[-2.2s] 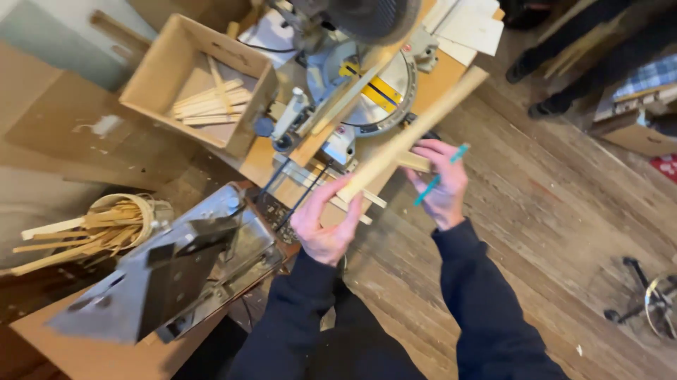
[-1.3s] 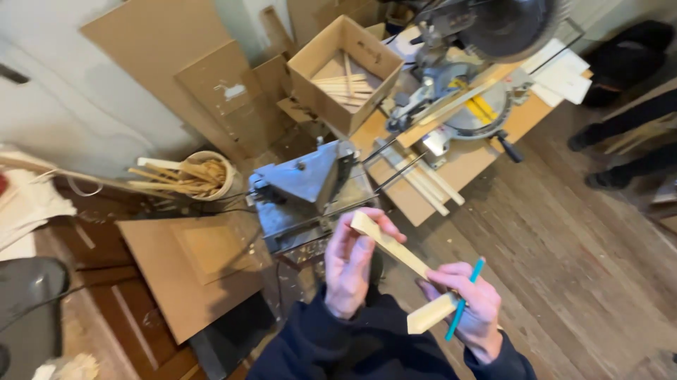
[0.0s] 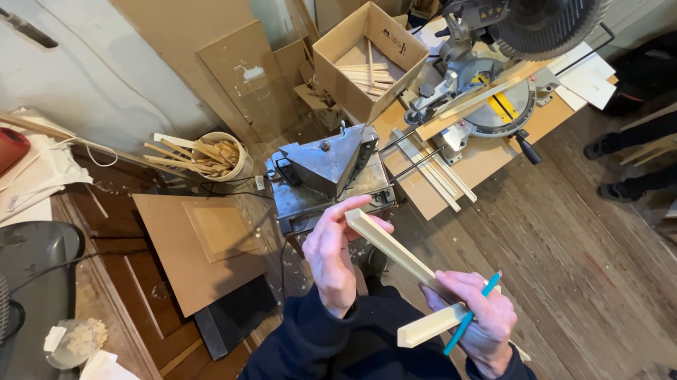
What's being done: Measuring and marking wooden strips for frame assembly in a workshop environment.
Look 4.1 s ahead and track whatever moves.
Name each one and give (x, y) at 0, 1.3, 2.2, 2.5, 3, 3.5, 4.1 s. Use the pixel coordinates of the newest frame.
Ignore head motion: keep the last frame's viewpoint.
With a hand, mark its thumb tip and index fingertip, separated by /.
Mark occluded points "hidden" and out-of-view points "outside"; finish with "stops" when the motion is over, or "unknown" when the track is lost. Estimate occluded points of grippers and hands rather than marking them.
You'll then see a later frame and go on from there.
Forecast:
teal pencil: (472, 313) (500, 284) (447, 301) (455, 302) (440, 309) (443, 315) (453, 358)
short mitred wooden strip: (434, 325) (458, 270) (389, 238) (404, 238) (384, 250) (391, 262) (392, 303)
long wooden strip: (436, 283) (409, 284) (410, 283) (413, 281) (406, 287) (404, 293) (418, 338)
left hand: (330, 229)/(359, 198) (368, 217)/(384, 218) (364, 218)/(383, 208) (355, 215)/(376, 214) (350, 224)/(382, 217) (357, 248)/(381, 238) (366, 286)/(391, 295)
right hand: (425, 288)/(444, 273) (454, 264)/(457, 237) (407, 280)/(413, 264) (418, 275)/(430, 267) (401, 278)/(414, 267) (398, 291)/(414, 279) (407, 320)/(427, 323)

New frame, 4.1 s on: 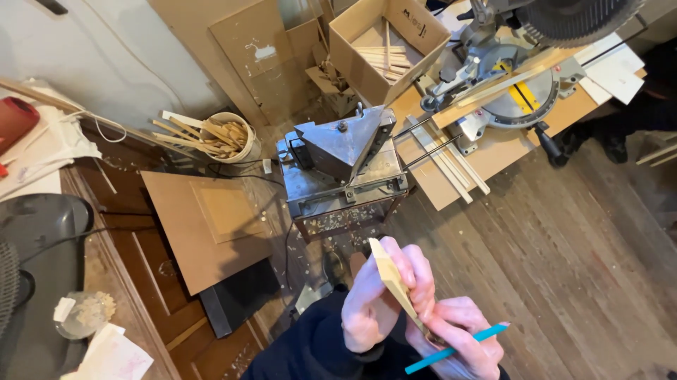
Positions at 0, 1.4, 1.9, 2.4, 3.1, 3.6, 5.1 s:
teal pencil: (457, 348) (451, 340) (447, 334) (440, 333) (440, 338) (441, 335) (452, 311)
short mitred wooden strip: (400, 289) (382, 291) (375, 269) (370, 268) (368, 275) (355, 284) (313, 233)
long wooden strip: (425, 325) (426, 310) (440, 297) (433, 295) (432, 298) (420, 296) (410, 269)
left hand: (378, 269)/(402, 281) (357, 295)/(396, 281) (355, 263)/(343, 204) (349, 267)/(341, 227) (354, 280)/(338, 235) (325, 256)/(334, 241) (311, 235)/(318, 204)
right hand: (411, 308)/(433, 312) (399, 325)/(426, 301) (403, 296)/(423, 285) (394, 296)/(413, 283) (393, 304)/(412, 289) (389, 317)/(406, 292) (399, 306)/(419, 263)

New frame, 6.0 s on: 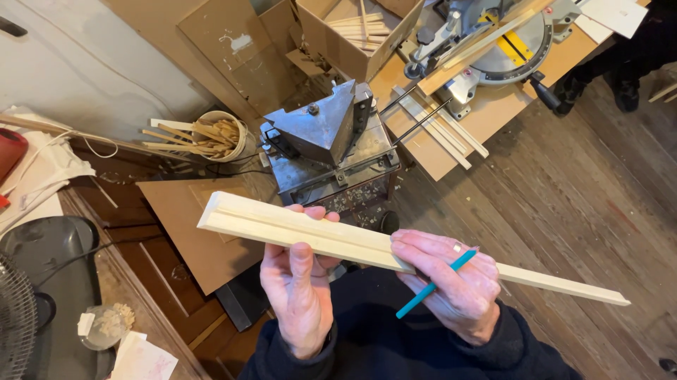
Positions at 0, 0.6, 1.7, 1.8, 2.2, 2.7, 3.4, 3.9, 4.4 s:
teal pencil: (437, 283) (447, 270) (481, 297) (470, 295) (457, 282) (451, 276) (466, 244) (478, 232) (573, 183)
short mitred wooden strip: (301, 240) (301, 238) (279, 227) (278, 226) (275, 230) (276, 228) (301, 216) (357, 212) (431, 171)
long wooden strip: (418, 253) (416, 246) (411, 233) (412, 233) (405, 232) (402, 229) (402, 229) (436, 233) (531, 151)
left hand: (301, 244)/(297, 212) (295, 241)/(291, 207) (352, 240)/(340, 212) (352, 240)/(338, 213) (355, 243)/(342, 213) (357, 245)/(343, 212) (371, 239)/(359, 209) (416, 244)/(409, 209) (449, 202)/(450, 186)
right hand: (393, 259)/(400, 239) (397, 278)/(407, 232) (454, 277)/(443, 253) (438, 264)/(442, 254) (416, 260)/(423, 250) (413, 257)/(417, 245) (421, 256)/(421, 219) (439, 256)/(432, 227) (526, 177)/(543, 153)

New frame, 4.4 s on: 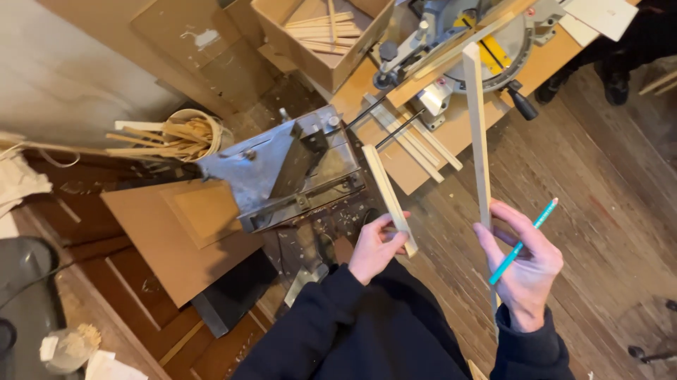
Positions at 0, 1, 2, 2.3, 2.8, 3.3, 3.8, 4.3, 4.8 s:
teal pencil: (524, 242) (532, 239) (358, 181) hidden hidden hidden (349, 201) (349, 193) (351, 194)
short mitred wooden strip: (389, 201) (372, 110) stops
long wooden strip: (484, 201) (528, 237) (286, 193) (290, 195) (297, 205) (292, 200) stops
left hand: (408, 232)/(411, 213) (411, 209)/(405, 194) (240, 221)/(240, 207) (254, 219)/(252, 203) (258, 221)/(255, 207) stops
right hand: (479, 227)/(496, 205) (505, 231)/(503, 210) (348, 176)/(342, 165) (354, 186)/(355, 172) (377, 196)/(373, 182) (363, 190)/(358, 181) (350, 194)/(340, 182) stops

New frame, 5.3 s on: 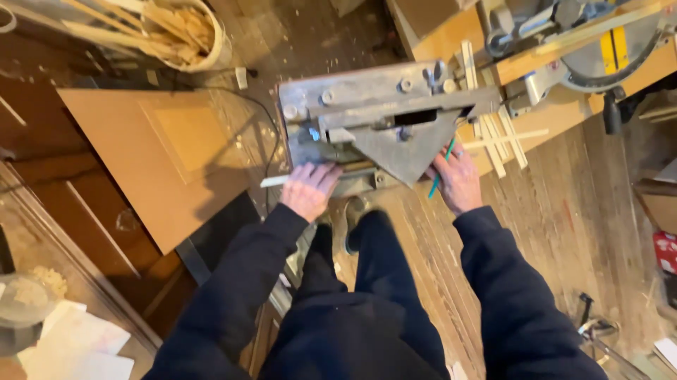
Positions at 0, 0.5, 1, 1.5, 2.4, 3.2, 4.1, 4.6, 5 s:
teal pencil: (441, 169) (446, 162) (459, 138) (566, 108) hidden (462, 143) (459, 144) stops
long wooden strip: (366, 166) (352, 170) (344, 159) (284, 166) (340, 164) (339, 164) (336, 165) stops
wooden strip offcut: hidden hidden (543, 127) (672, 69) (557, 56) stops
left hand: (331, 185)/(340, 169) (328, 173)/(338, 157) (335, 169)/(342, 156) (337, 168)/(337, 159) (338, 174)/(344, 159) (335, 176)/(341, 161) (327, 176)/(334, 161) stops
right hand: (427, 170)/(431, 159) (429, 165)/(433, 155) (444, 151)/(437, 141) (559, 115)/(548, 105) (452, 127)/(456, 120) (463, 123)/(450, 127) (460, 127)/(451, 130) (458, 122)/(449, 126) (458, 129)/(446, 128)

